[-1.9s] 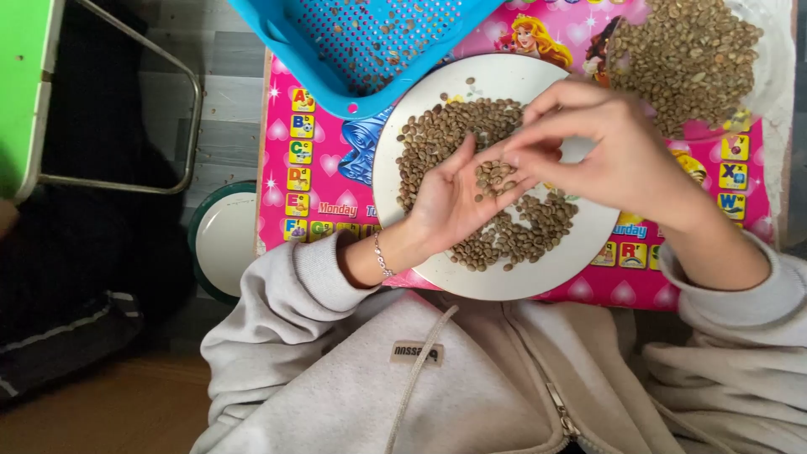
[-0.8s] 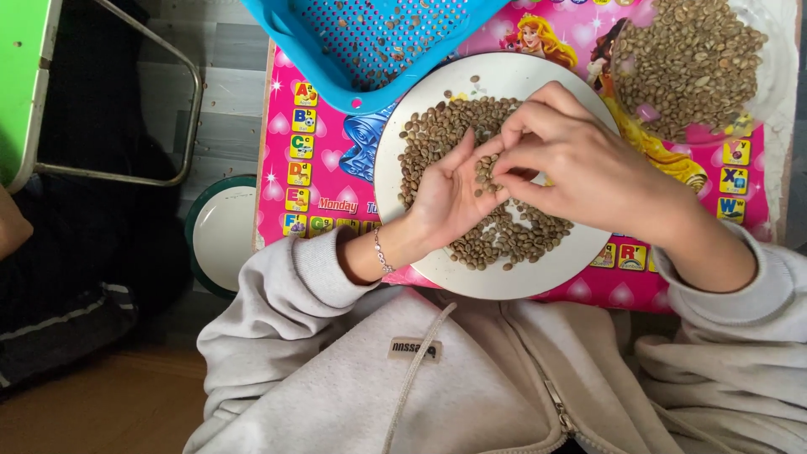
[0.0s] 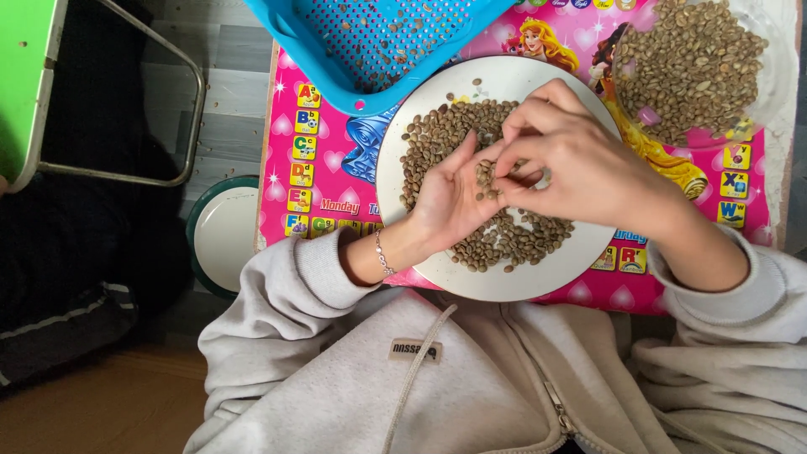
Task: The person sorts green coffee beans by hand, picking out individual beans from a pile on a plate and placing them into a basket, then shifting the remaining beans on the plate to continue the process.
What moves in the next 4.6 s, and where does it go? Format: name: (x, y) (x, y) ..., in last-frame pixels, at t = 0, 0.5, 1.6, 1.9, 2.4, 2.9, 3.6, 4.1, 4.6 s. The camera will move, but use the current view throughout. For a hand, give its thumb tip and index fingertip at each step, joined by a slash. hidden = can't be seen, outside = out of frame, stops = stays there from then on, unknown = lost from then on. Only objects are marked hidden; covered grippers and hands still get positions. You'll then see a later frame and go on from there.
handful of green coffee beans: (485, 178) (488, 172) (492, 178) (496, 183) (495, 185) (490, 177) (486, 180) (482, 176) (459, 181)
left hand: (473, 132)/(525, 141) (482, 138)/(529, 128) (487, 148)/(520, 148) (494, 153)/(515, 153) (496, 157)/(522, 155) (481, 163)/(522, 140) (478, 167)/(536, 128) (475, 154)/(504, 142) (473, 136)/(512, 129)
right hand: (508, 182)/(505, 173) (504, 115)/(502, 102) (528, 169)/(513, 161) (532, 170)/(518, 162) (517, 173)/(517, 165) (523, 127)/(515, 113) (445, 34)/(441, 32) (512, 136)/(503, 133) (474, 188)/(469, 181)

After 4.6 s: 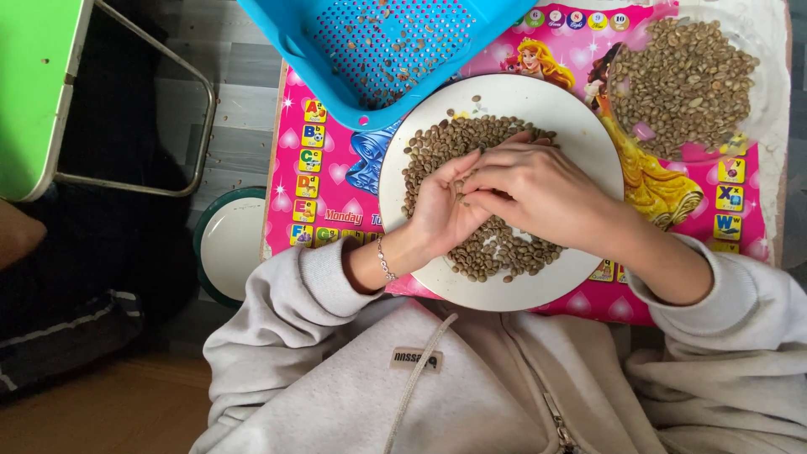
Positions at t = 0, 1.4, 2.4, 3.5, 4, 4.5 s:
handful of green coffee beans: (462, 189) (479, 189) (475, 190) (476, 189) hidden hidden
left hand: (475, 146)/(512, 139) (468, 143)/(519, 141) (469, 145)/(514, 145) (471, 146)/(502, 154) (447, 134)/(454, 177) (510, 202)/(480, 237)
right hand: (475, 196)/(471, 190) (511, 182)/(501, 172) (503, 175)/(493, 166) (497, 178)/(487, 165) (513, 161)/(476, 175) (479, 195)/(440, 195)

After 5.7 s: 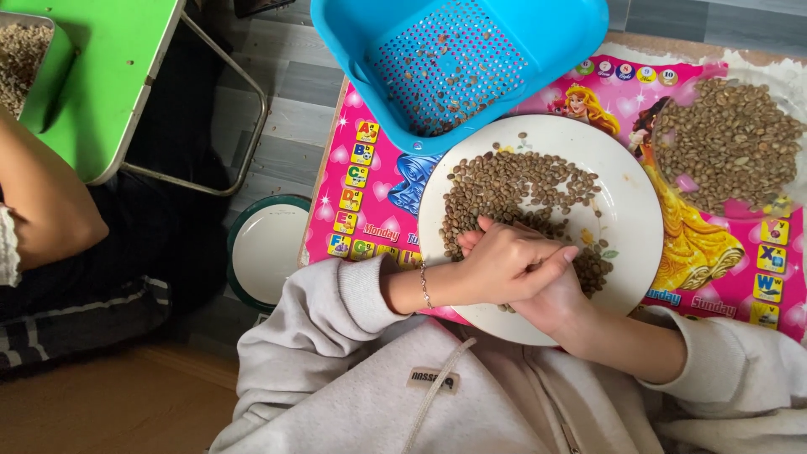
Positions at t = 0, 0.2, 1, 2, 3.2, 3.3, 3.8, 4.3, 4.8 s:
handful of green coffee beans: hidden hidden hidden hidden hidden hidden (571, 204) (554, 202) (549, 209)
left hand: (575, 253)/(536, 275) (572, 252)/(534, 276) (576, 256)/(539, 278) (578, 258)/(539, 279) (573, 266)/(537, 281) (577, 277)/(543, 285) (510, 191)/(524, 140) (515, 191)/(526, 200) (513, 189)/(539, 200)
right hand: (520, 236)/(480, 223) (526, 234)/(482, 223) (525, 235)/(483, 225) (525, 240)/(490, 228) (515, 246)/(480, 238) (516, 240)/(486, 240) (600, 170)/(582, 167) (572, 159)/(548, 164) (565, 163)/(536, 162)

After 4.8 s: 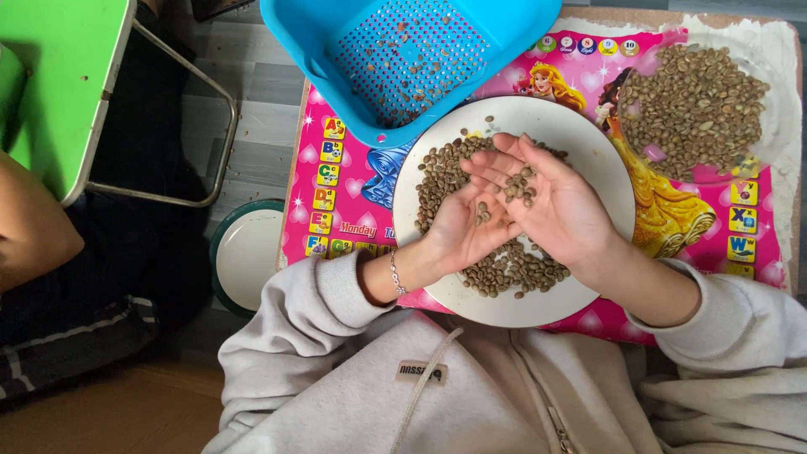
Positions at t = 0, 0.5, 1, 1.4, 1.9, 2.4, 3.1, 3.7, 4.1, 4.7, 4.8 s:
handful of green coffee beans: (517, 188) (494, 208) (492, 212) (479, 204) (470, 197) (467, 193) (478, 205) (488, 225) (488, 230) (503, 214) (506, 211)
left hand: (483, 172)/(508, 181) (491, 179)/(519, 183) (494, 179)/(531, 184) (486, 163)/(535, 150) (475, 156)/(524, 141) (466, 149)/(512, 124) (468, 177)/(519, 149) (470, 181)/(494, 126) (471, 191)/(456, 127) (479, 276)/(489, 246) (479, 329)/(527, 293)
right hand: (524, 140)/(498, 142) (523, 138)/(496, 128) (544, 113)/(526, 122) outside/(793, 34) (719, 32)/(717, 64) unknown

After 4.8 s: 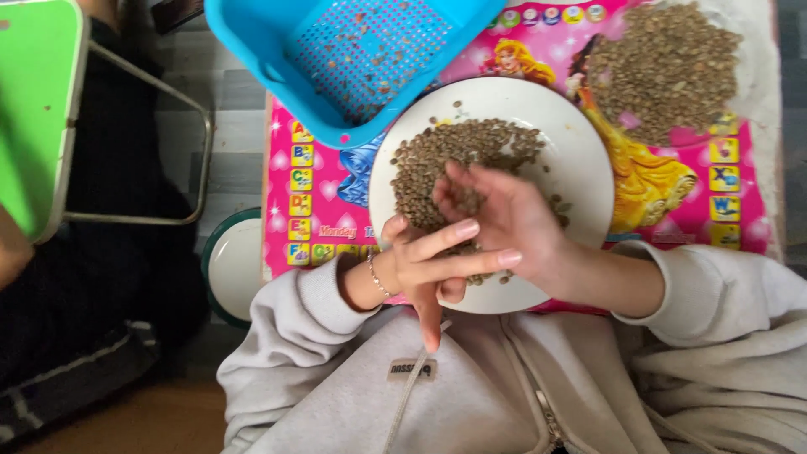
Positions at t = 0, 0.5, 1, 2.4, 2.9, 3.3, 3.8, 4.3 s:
handful of green coffee beans: (467, 199) (709, 47) (706, 43) hidden hidden hidden hidden hidden
left hand: (442, 324)/(485, 283) (450, 265)/(418, 295) (476, 277)/(479, 306) (513, 260)/(541, 260) (460, 194)/(484, 177) (428, 164)/(426, 117) (405, 151)/(413, 118) (419, 150)/(433, 112)
right hand: (481, 167)/(450, 165) (728, 17)/outside (726, 17)/(705, 3) (680, 63)/(648, 58) (625, 87)/(601, 87) (646, 87)/(626, 84) (432, 225)/(429, 182) (450, 215)/(438, 214)

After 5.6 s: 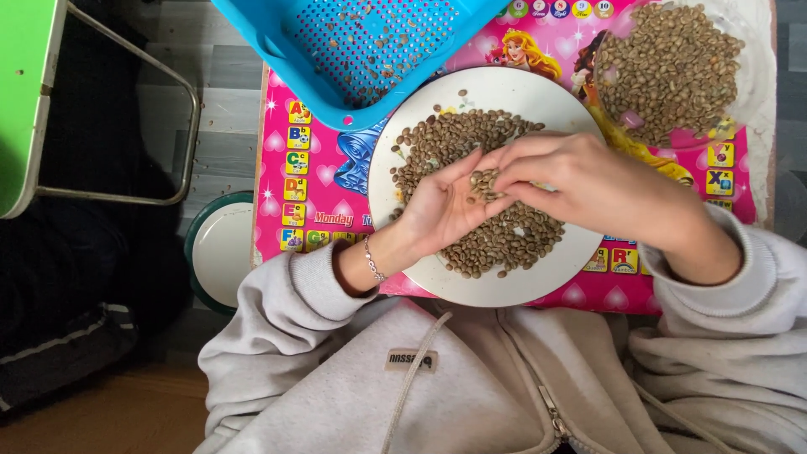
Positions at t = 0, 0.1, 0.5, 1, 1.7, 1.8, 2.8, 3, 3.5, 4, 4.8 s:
handful of green coffee beans: (483, 184) (475, 190) (469, 195) (471, 193) (470, 196) (471, 197) (461, 176) (459, 176) (455, 177) (460, 182) (468, 193)
left hand: (476, 152)/(511, 154) (474, 153)/(499, 160) (471, 152)/(492, 164) (471, 149)/(508, 153) (467, 149)/(502, 157) (466, 149)/(503, 159) (453, 133)/(505, 122) (450, 134)/(504, 122) (441, 131)/(493, 134) (448, 135)/(499, 136) (458, 141)/(491, 156)
right hand: (514, 193)/(500, 187) (499, 195)/(482, 188) (498, 191)/(480, 185) (504, 192)/(496, 184) (493, 193)/(495, 188) (493, 195)/(492, 188) (446, 59)/(445, 52) (399, 21)/(408, 11) (473, 197)/(464, 187) (485, 170)/(478, 163) (483, 177)/(473, 169)

